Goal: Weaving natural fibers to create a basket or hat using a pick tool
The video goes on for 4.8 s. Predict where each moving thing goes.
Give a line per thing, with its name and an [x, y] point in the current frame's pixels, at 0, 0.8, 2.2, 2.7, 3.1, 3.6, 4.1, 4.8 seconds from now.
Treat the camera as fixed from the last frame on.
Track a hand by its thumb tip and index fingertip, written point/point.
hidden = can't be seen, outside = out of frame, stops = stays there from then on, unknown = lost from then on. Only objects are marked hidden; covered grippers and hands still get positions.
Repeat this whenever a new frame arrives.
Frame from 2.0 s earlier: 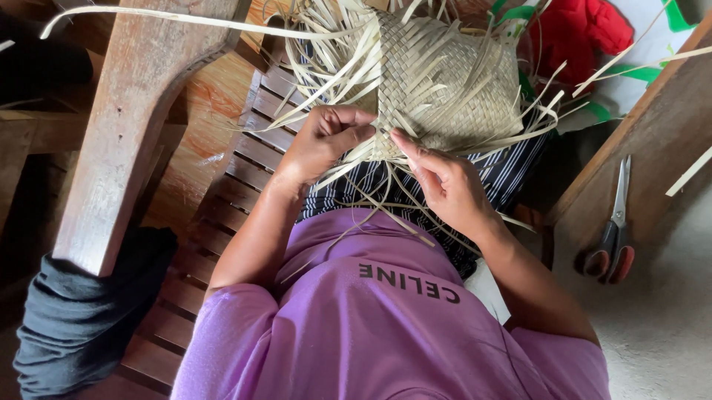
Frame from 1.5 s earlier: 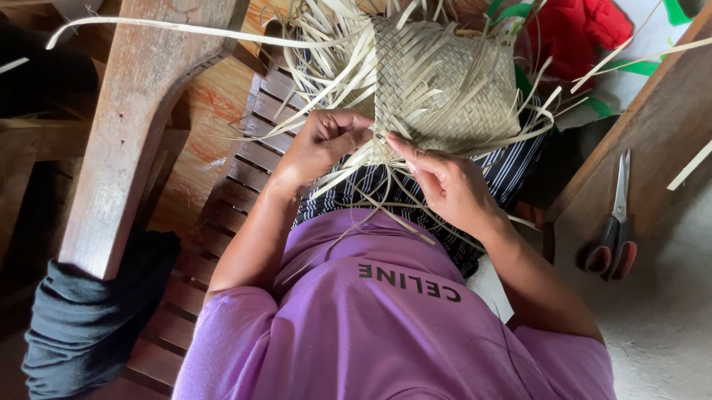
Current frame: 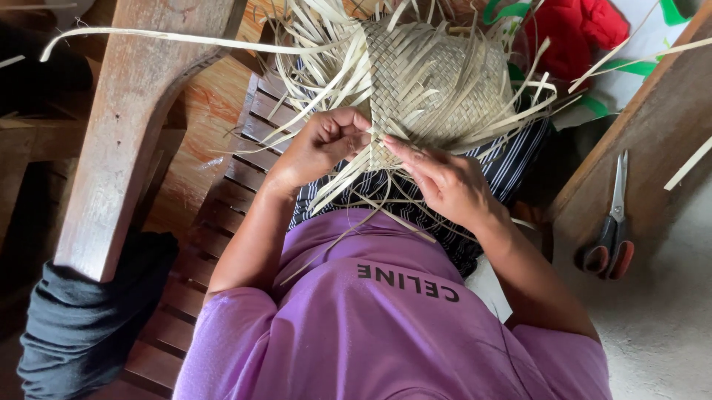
left hand: [368, 141]/[375, 134] [366, 139]/[375, 137] [349, 146]/[364, 138] [365, 163]/[369, 154] [373, 140]/[375, 129] stops

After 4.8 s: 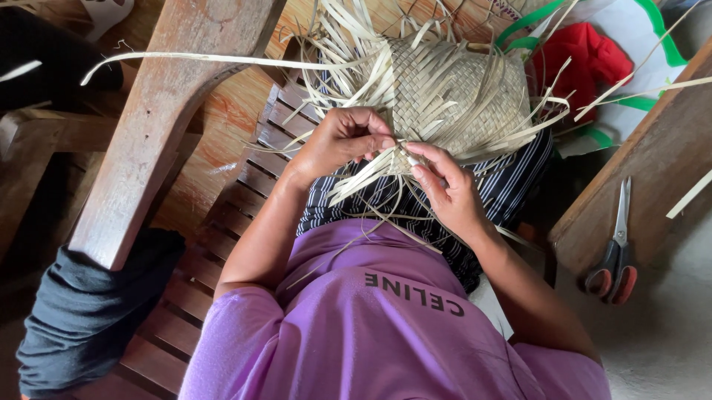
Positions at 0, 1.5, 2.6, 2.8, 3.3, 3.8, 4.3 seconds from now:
partly woven straw basket: [453, 100] [442, 107] [443, 98] [443, 96] [444, 108] [441, 111] [439, 102]
small white-handled pick tool: [411, 159] [414, 174] hidden hidden [437, 166] [442, 159] [432, 161]
left hand: [391, 145]/[390, 138] [395, 154]/[384, 161] [392, 128]/[393, 128] [400, 121]/[395, 131] [416, 148]/[392, 152] [424, 137]/[398, 141] [410, 122]/[401, 135]
right hand: [414, 166]/[405, 141] [424, 184]/[408, 163] [448, 208]/[422, 173] [449, 205]/[425, 177] [413, 174]/[421, 177] [413, 163]/[427, 166] [413, 148]/[419, 144]

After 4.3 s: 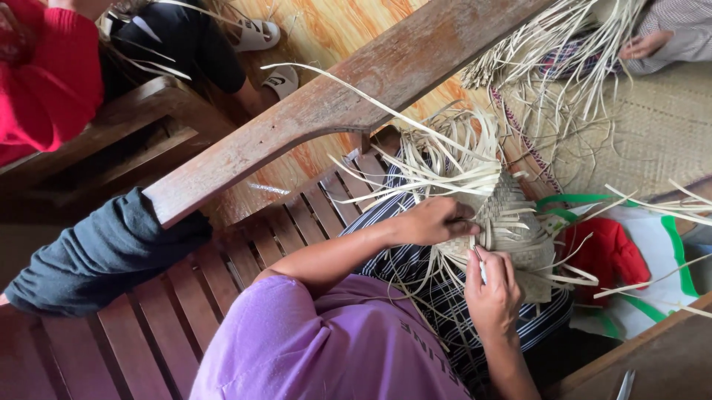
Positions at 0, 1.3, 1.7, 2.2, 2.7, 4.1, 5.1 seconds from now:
partly woven straw basket: [506, 228] [507, 229] [511, 216] [518, 216] stops
small white-handled pick tool: [483, 269] [491, 274] [488, 251] hidden hidden hidden hidden
left hand: [478, 232]/[463, 237] [482, 235]/[458, 223] [452, 217]/[468, 209] [452, 218]/[469, 211] [458, 227]/[468, 215] [458, 218]/[457, 215] [461, 220]/[459, 219]
right hand: [471, 252]/[477, 251] [478, 271]/[473, 272] [491, 267]/[489, 237] [471, 275]/[478, 234] [470, 285]/[476, 236] [466, 261]/[471, 225] [460, 259]/[467, 227]

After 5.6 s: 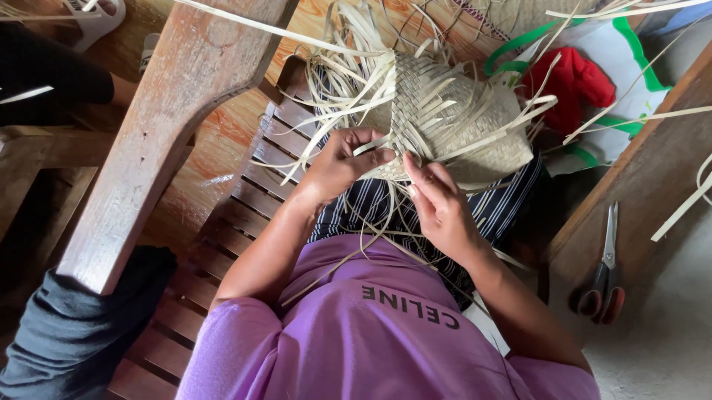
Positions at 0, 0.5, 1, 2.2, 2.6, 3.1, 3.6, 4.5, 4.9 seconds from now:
partly woven straw basket: [452, 119] [452, 119] [451, 122] [454, 125] [434, 139] [436, 147] [437, 155] [448, 140] [453, 136]
small white-handled pick tool: hidden hidden hidden hidden [396, 194] [399, 196] [410, 188] [412, 186] [416, 184]
left hand: [391, 157]/[391, 153] [387, 152]/[397, 155] [388, 156]/[397, 159] [390, 178]/[396, 159] [379, 159]/[381, 168] [389, 171]/[383, 184] [379, 183]/[399, 181] [385, 172]/[389, 159] [387, 167]/[390, 159]
right hand: [413, 188]/[403, 153] [432, 198]/[407, 156] [428, 198]/[409, 156] [416, 187]/[402, 166] [400, 199]/[389, 180] [398, 207]/[392, 181] [407, 201]/[405, 175] [411, 194]/[405, 171] [407, 195]/[403, 172]

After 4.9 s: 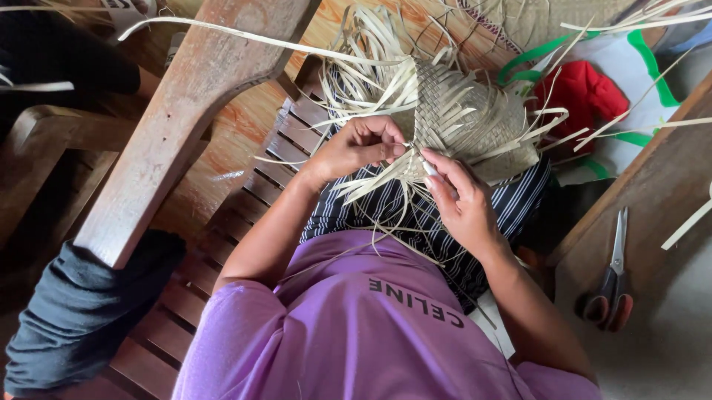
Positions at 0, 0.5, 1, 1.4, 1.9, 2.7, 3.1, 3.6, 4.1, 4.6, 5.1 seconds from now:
partly woven straw basket: [467, 122] [466, 123] [460, 122] [454, 135] [455, 132] [458, 127] [459, 133] [457, 125] [458, 119] [463, 117] [455, 121]
small white-handled pick tool: [428, 167] [428, 167] [421, 173] [413, 182] [419, 186] hidden hidden hidden hidden hidden hidden
left hand: [400, 153]/[403, 145] [407, 153]/[410, 146] [413, 140]/[407, 154] [402, 154]/[399, 163] [404, 164]/[401, 165] [408, 154]/[407, 155] [417, 166]/[400, 166] [409, 140]/[407, 148] [401, 133]/[397, 131] [414, 161]/[405, 151] [399, 124]/[394, 138]
right hand: [419, 178]/[416, 154] [420, 178]/[417, 154] [421, 182]/[414, 158] [413, 187]/[405, 162] [418, 197]/[415, 176] [425, 194]/[413, 163] [422, 196]/[414, 162] [435, 210]/[421, 173] [442, 230]/[416, 190] [439, 224]/[421, 193] [419, 234]/[393, 213]

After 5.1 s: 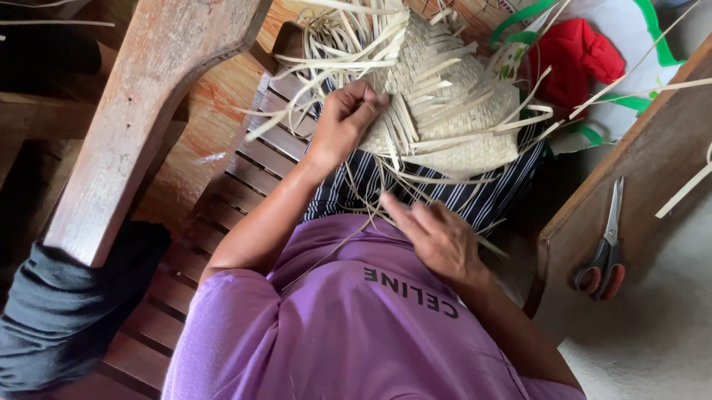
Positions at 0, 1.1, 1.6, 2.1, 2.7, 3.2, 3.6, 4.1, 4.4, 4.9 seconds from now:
partly woven straw basket: [445, 94] [451, 92] [449, 96] [454, 98] [453, 94] [448, 95] [452, 100] [452, 99] [456, 106] [452, 107]
left hand: [385, 100]/[380, 116] [388, 117]/[397, 117] [386, 139]/[389, 128] [393, 137]/[393, 129] [385, 142]/[393, 124] [391, 149]/[399, 126] [390, 140]/[404, 124] [390, 139]/[402, 127] [400, 151]/[414, 141] [389, 143]/[404, 137]
right hand: [410, 218]/[382, 198] [417, 179]/[400, 145] [409, 182]/[389, 149] [413, 180]/[398, 151] [413, 176]/[401, 151] [410, 171]/[394, 150] [418, 183]/[399, 147] [422, 184]/[401, 150] [433, 192]/[404, 154] [417, 176]/[394, 148]

